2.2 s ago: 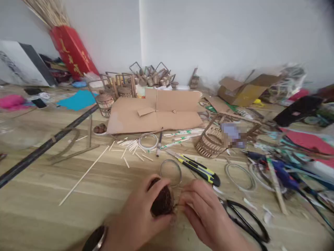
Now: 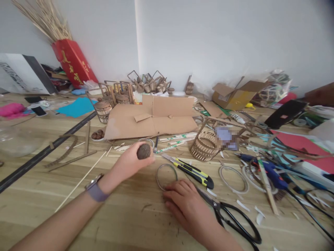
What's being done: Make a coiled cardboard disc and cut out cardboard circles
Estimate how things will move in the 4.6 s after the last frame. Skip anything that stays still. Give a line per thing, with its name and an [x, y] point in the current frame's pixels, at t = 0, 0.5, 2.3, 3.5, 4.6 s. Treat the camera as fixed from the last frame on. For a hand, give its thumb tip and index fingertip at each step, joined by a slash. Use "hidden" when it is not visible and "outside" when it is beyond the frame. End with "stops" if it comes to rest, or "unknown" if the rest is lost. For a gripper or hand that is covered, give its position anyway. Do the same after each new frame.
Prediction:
coiled cardboard disc: [144, 151] [145, 140] [158, 223] [162, 223] [159, 219]
long corrugated cardboard strip: hidden hidden [230, 164] [240, 189] [232, 182]
left hand: [155, 159]/[149, 146] [158, 143]/[150, 147] [147, 244]/[171, 232] [152, 235]/[175, 231] [150, 225]/[174, 227]

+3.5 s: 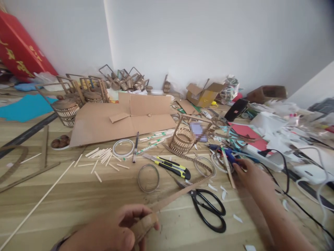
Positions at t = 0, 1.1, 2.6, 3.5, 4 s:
coiled cardboard disc: [144, 227] [140, 223] [139, 211] stops
long corrugated cardboard strip: [209, 176] [203, 171] [201, 172] [198, 173] [194, 175]
left hand: [133, 245]/[157, 229] [128, 237]/[156, 226] [148, 211]/[157, 199] [148, 219]/[151, 201] [139, 221]/[149, 190]
right hand: [236, 162]/[236, 162] [152, 213]/[138, 212] [153, 210]/[147, 205] [148, 217]/[145, 207] [153, 206]/[147, 201]

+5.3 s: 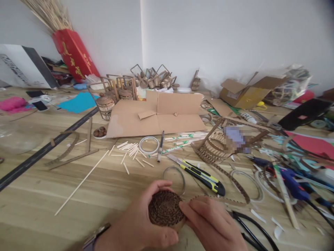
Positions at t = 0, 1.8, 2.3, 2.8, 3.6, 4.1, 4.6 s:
coiled cardboard disc: [166, 208] [170, 204] [168, 217] [158, 200] hidden hidden [162, 228]
long corrugated cardboard strip: [241, 192] [220, 178] [202, 177] [175, 177] hidden hidden [184, 194]
thin roll of double-sided tape: [174, 181] [174, 181] [174, 181] [174, 181] [173, 199] [174, 196] [173, 193]
left hand: [178, 247]/[170, 185] [176, 244]/[171, 179] outside/[176, 188] [169, 226]/[167, 183] unknown

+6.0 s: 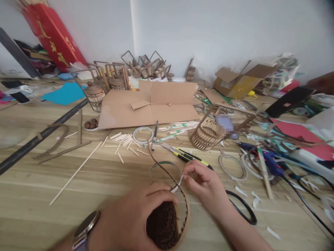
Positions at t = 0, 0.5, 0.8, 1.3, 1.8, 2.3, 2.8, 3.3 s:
coiled cardboard disc: [163, 224] [160, 201] [162, 196] [168, 206] [181, 203] [207, 183] [221, 161] [222, 153]
long corrugated cardboard strip: [182, 192] [181, 176] [178, 175] [198, 185] [190, 249] [220, 249] outside [210, 243]
thin roll of double-sided tape: [165, 176] [149, 164] stops
short piece of white tape: [178, 184] [181, 151] [178, 154] [203, 152] hidden hidden hidden hidden
left hand: outside/[177, 202] [169, 231]/[168, 183] [163, 216]/[169, 184] [163, 222]/[180, 190] [172, 214]/[200, 198] [210, 215]/[221, 188] [222, 188]/[225, 147] [208, 158]/[208, 143]
right hand: [185, 176]/[183, 182] [184, 168]/[183, 150] [177, 180]/[178, 154] [190, 172]/[198, 147] [210, 234]/[231, 191] [223, 189]/[231, 163] [238, 174]/[244, 159] [234, 165]/[247, 161]

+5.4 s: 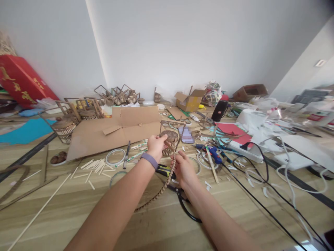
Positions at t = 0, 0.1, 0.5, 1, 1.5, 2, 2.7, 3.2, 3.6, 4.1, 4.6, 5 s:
coiled cardboard disc: hidden hidden [165, 143] [149, 152] [138, 154] [134, 164] [129, 180] [127, 196] [132, 197] stops
long corrugated cardboard strip: [162, 190] [162, 190] [157, 222] [150, 235] [137, 230] [141, 202] [144, 201] [145, 206] [141, 228] [143, 225] stops
short piece of white tape: hidden hidden hidden hidden hidden hidden hidden [130, 178] [144, 181] [136, 187] stops
right hand: [175, 150]/[174, 150] [174, 150]/[174, 150] [164, 160]/[178, 149] [154, 158]/[170, 144] [143, 175]/[158, 149] [148, 176]/[145, 154] [143, 192]/[133, 165] [138, 209]/[124, 177] [141, 182]/[144, 183] [134, 187]/[138, 189] [134, 189]/[134, 190] [137, 191]/[134, 189]

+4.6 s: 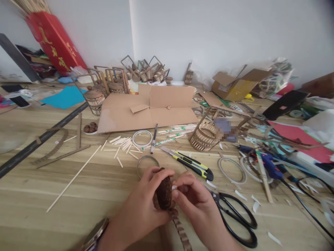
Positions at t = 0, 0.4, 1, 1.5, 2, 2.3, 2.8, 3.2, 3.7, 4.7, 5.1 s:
coiled cardboard disc: [164, 192] [165, 192] [165, 188] [167, 191] [159, 180] [158, 181] stops
long corrugated cardboard strip: [182, 234] [183, 232] [188, 231] [182, 239] [189, 231] [192, 226] [192, 227] [191, 230] [191, 231] [188, 230] [192, 221]
short piece of white tape: [174, 188] [175, 188] [175, 184] [175, 191] [169, 181] [169, 180] [170, 182] [170, 181] [171, 182] [172, 183] [171, 181]
left hand: [169, 210]/[176, 175] [169, 207]/[175, 175] [158, 202]/[176, 176] [167, 204]/[176, 174] [155, 191]/[166, 166] [153, 192]/[168, 168] [152, 195]/[169, 169] [153, 196]/[170, 170] [153, 197]/[169, 169] stops
right hand: [173, 188]/[172, 189] [174, 189]/[173, 188] [178, 186]/[174, 174] [173, 202]/[176, 173] [174, 188]/[172, 194] [174, 187]/[172, 193] [173, 188]/[170, 195] [175, 188]/[171, 196] [177, 187]/[173, 193] [180, 188]/[175, 194] [183, 182]/[181, 189]

